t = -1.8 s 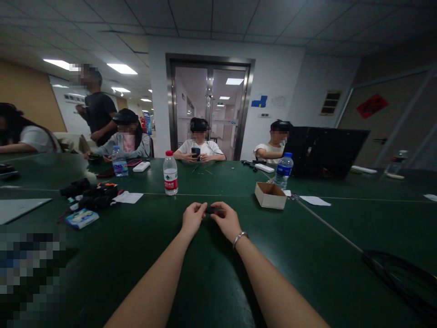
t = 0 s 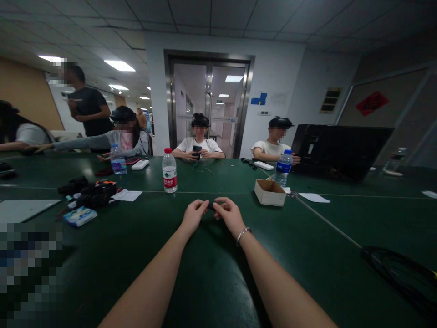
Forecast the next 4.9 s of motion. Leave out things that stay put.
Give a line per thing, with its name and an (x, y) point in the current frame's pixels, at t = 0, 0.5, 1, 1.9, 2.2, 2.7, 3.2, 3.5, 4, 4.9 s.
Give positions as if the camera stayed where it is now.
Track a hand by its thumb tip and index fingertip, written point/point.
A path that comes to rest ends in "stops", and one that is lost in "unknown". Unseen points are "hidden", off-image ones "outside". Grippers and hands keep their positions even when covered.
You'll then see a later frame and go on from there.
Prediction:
left hand: (209, 202)/(208, 208) (209, 204)/(210, 202) (207, 200)/(208, 200) (208, 208)/(210, 200) (210, 204)/(209, 206) (208, 204)/(207, 198) (210, 203)/(206, 196) (210, 204)/(210, 202) (208, 200)/(207, 208) (209, 201)/(208, 206)

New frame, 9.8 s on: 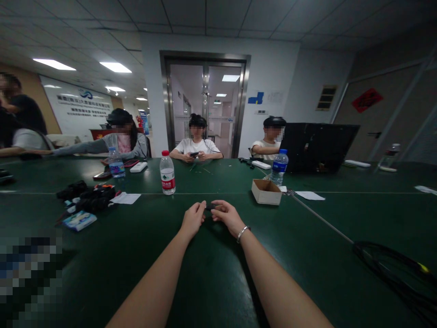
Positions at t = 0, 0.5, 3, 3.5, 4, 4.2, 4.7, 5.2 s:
small black device with a silver metal end: (210, 207) (208, 209) hidden (295, 292) (216, 225) (209, 212) (206, 209) (207, 207)

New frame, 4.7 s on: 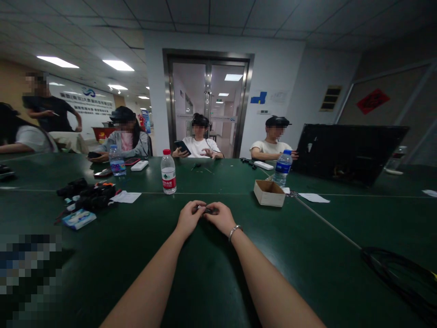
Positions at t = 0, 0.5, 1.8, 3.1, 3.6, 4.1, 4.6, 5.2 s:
left hand: (204, 208)/(206, 205) (203, 206)/(202, 205) (202, 205)/(202, 208) (200, 202)/(199, 211) (201, 202)/(200, 209) (204, 206)/(202, 207) (202, 201)/(200, 216) (206, 207)/(204, 207)
right hand: (205, 216)/(205, 210) (209, 211)/(208, 205) (210, 210)/(211, 202) (210, 214)/(210, 203) (209, 209)/(210, 204) (210, 207)/(211, 204) (210, 211)/(210, 203) (211, 204)/(212, 205)

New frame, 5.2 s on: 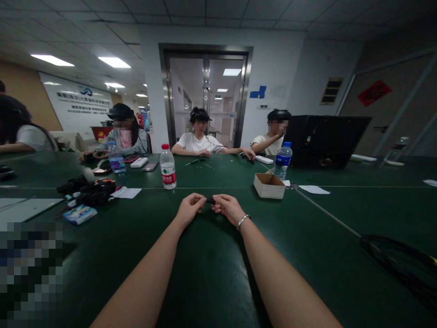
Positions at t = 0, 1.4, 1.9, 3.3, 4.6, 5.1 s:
right hand: (212, 197)/(213, 199) (211, 206)/(210, 197) (213, 199)/(213, 197) (211, 200)/(211, 198) stops

